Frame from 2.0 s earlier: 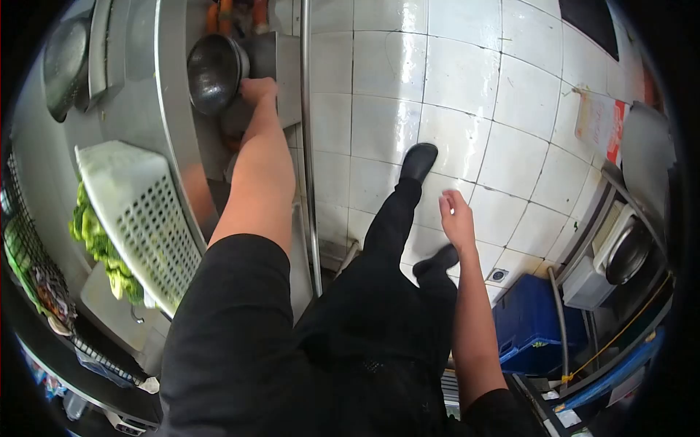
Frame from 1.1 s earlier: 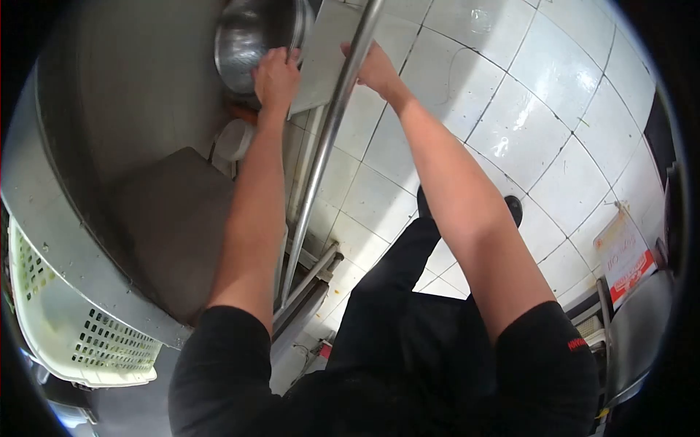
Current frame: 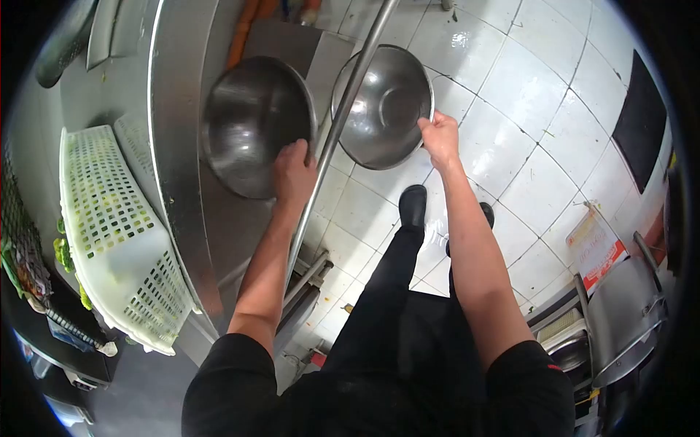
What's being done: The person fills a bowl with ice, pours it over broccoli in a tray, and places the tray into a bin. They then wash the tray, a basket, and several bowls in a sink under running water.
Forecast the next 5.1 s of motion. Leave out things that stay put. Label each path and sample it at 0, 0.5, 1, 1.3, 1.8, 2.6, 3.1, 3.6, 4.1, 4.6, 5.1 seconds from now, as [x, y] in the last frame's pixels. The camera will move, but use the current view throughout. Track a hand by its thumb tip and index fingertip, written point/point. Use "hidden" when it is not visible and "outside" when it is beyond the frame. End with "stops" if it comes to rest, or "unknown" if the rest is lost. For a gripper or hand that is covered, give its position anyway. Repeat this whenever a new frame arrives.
large steel mixing bowl: [383, 107] [510, 201] [637, 116] hidden hidden hidden hidden hidden hidden hidden hidden
steel mixing bowl: [258, 128] [241, 103] hidden hidden hidden hidden hidden hidden hidden hidden hidden
left hand: [311, 153]/[305, 150] [274, 99]/[261, 95] [411, 279]/[411, 237] [354, 228]/[345, 214] unknown
right hand: [419, 119]/[419, 123] [534, 236]/[539, 222] [633, 150]/[638, 147] unknown

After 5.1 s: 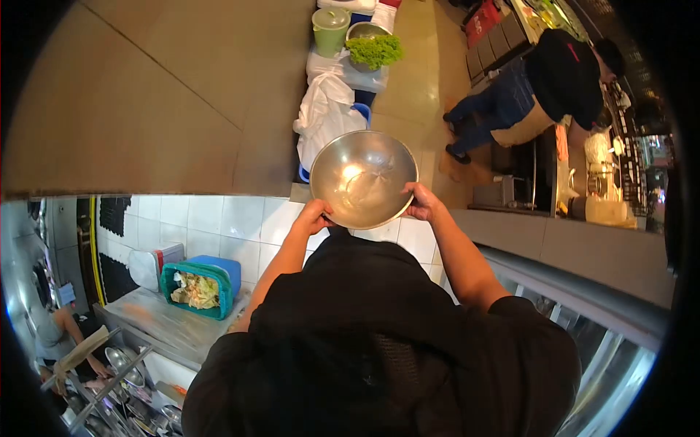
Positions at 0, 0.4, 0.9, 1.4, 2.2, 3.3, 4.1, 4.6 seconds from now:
large steel mixing bowl: [364, 179] [363, 127] [386, 91] [377, 96] [322, 183] [302, 205] stops
white ice sack: [326, 118] [326, 118] [325, 118] [349, 156] [336, 123] [335, 148] [330, 141] [331, 141]
left hand: [330, 205]/[336, 198] [294, 150]/[300, 161] [322, 101]/[295, 99] [391, 187]/[380, 185] [288, 186]/[287, 199] [330, 163]/[330, 173] [317, 191]/[317, 188] [316, 149]/[305, 143]
right hand: [401, 185]/[393, 187] [393, 131]/[387, 126] [416, 83]/[411, 81] [406, 87]/[397, 76] [336, 146]/[323, 143] [329, 130]/[330, 129] [318, 109]/[315, 97] [331, 132]/[331, 136]

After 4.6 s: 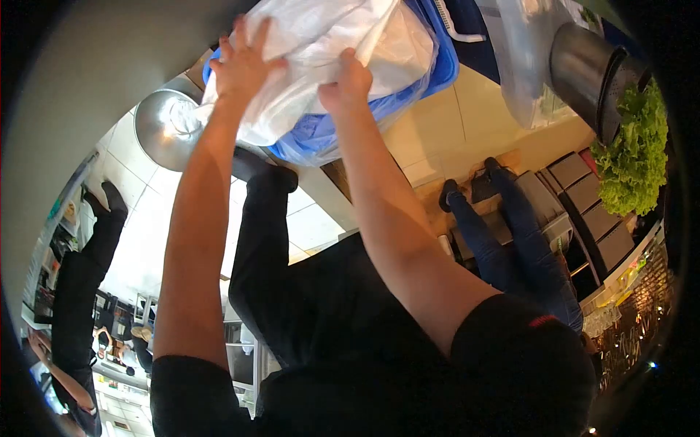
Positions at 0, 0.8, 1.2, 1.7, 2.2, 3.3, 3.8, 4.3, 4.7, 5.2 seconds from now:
large steel mixing bowl: [170, 129] [170, 129] [170, 129] [170, 129] [164, 129] [201, 164] [225, 149] [224, 144] [219, 154] [226, 152]
white ice sack: [323, 63] [335, 91] [332, 81] stops
small steel scoop bowl: [312, 58] [312, 58] [325, 71] [362, 37] [340, 31] [269, 96] [331, 32] [354, 55] [357, 61] [266, 86]
left hand: [277, 47]/[267, 16] [285, 118]/[284, 105] [260, 98]/[253, 60] [197, 147]/[210, 151] [193, 148]/[195, 143] [217, 192]/[209, 183] [220, 191]/[212, 183] [215, 193]/[210, 184] [215, 192]/[209, 184] [220, 188]/[215, 180]
right hand: [351, 41]/[346, 41] [388, 6]/outside [350, 58]/[362, 40] [374, 39]/[368, 23] [343, 30]/[335, 25] [303, 81]/[297, 55] [353, 37]/[330, 12] [364, 49]/[352, 39] [381, 45]/[372, 32] [309, 105]/[278, 64]

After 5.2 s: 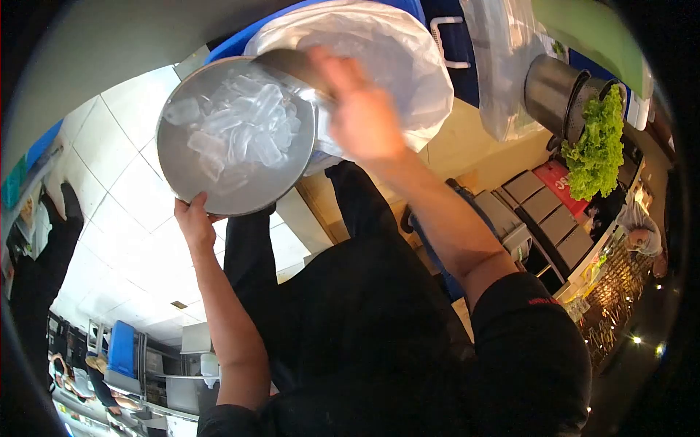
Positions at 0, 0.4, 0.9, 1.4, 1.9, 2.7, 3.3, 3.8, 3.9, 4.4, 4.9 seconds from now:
large steel mixing bowl: [236, 137] [240, 129] [237, 132] [225, 142] [225, 157] hidden hidden hidden hidden hidden hidden
small steel scoop bowl: [293, 74] [325, 71] [344, 73] [278, 110] [377, 80] hidden hidden hidden hidden hidden hidden
right hand: [336, 99]/[318, 53] [328, 61]/[309, 50] [369, 72]/[364, 59] [315, 96]/[299, 63] [317, 92]/[317, 69] unknown

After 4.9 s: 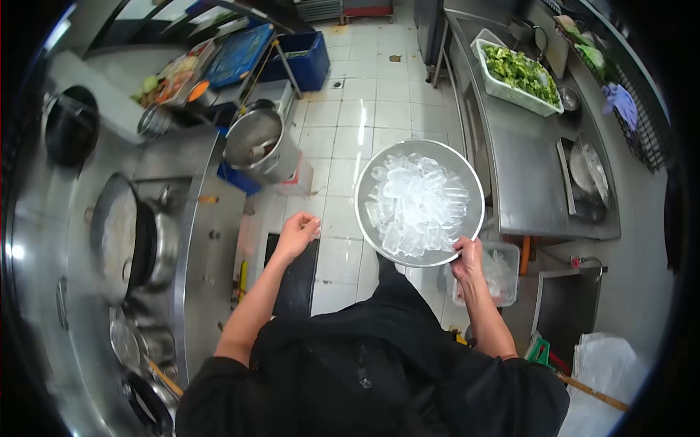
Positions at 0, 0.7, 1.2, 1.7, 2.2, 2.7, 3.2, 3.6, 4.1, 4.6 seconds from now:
large steel mixing bowl: [419, 203] [413, 38] [327, 1] outside [325, 13] [461, 4] [527, 31] stops
white basket of broccoli: [517, 76] [517, 76] [517, 76] [517, 76] [517, 76] [517, 76] [531, 110] [528, 90] [474, 35] outside
left hand: [317, 217]/[317, 222] [312, 117]/[315, 123] [291, 46]/[293, 50] [344, 50]/[347, 54] [387, 53]/[391, 57] [529, 75]/[529, 76] [571, 114]/[571, 120] [568, 114]/[563, 116] [540, 59]/[531, 58] [497, 25]/[495, 32]
right hand: [456, 242]/[458, 230] [436, 52]/[436, 53] [343, 13]/[342, 11] [308, 11]/[309, 1] [334, 29]/[332, 35] [425, 51]/[426, 65] [498, 115]/[496, 126] [501, 86]/[500, 88] [441, 37]/[442, 41] outside

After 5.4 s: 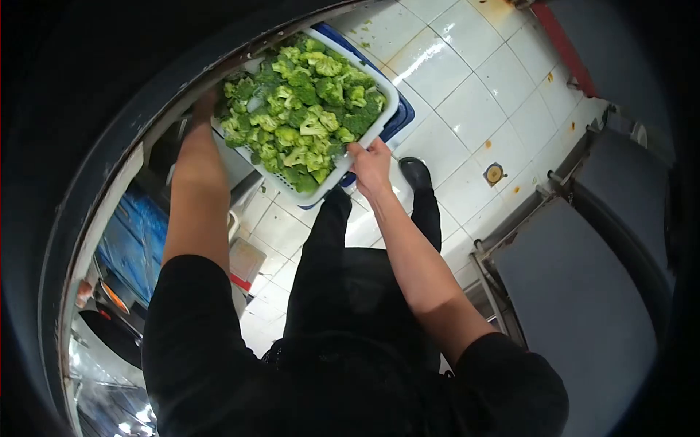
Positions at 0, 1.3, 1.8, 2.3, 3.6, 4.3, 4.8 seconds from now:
large steel mixing bowl: [203, 275] [203, 275] [203, 275] [203, 275] [193, 371] [137, 152] [108, 96]
white basket of broccoli: [301, 113] [263, 107] [263, 107] [263, 107] [263, 107] outside outside
left hand: [217, 64]/[216, 55] [273, 115]/[269, 110] [168, 337]/[160, 321] [314, 413]/[317, 412] [243, 339]/[247, 334] [247, 325]/[248, 320] [251, 315]/[253, 311]
right hand: [349, 143]/[350, 132] [336, 201]/[340, 202] [343, 161]/[349, 155] [289, 275]/[293, 269] [359, 215]/[363, 195] [344, 55]/[325, 21] [337, 55]/[334, 36]

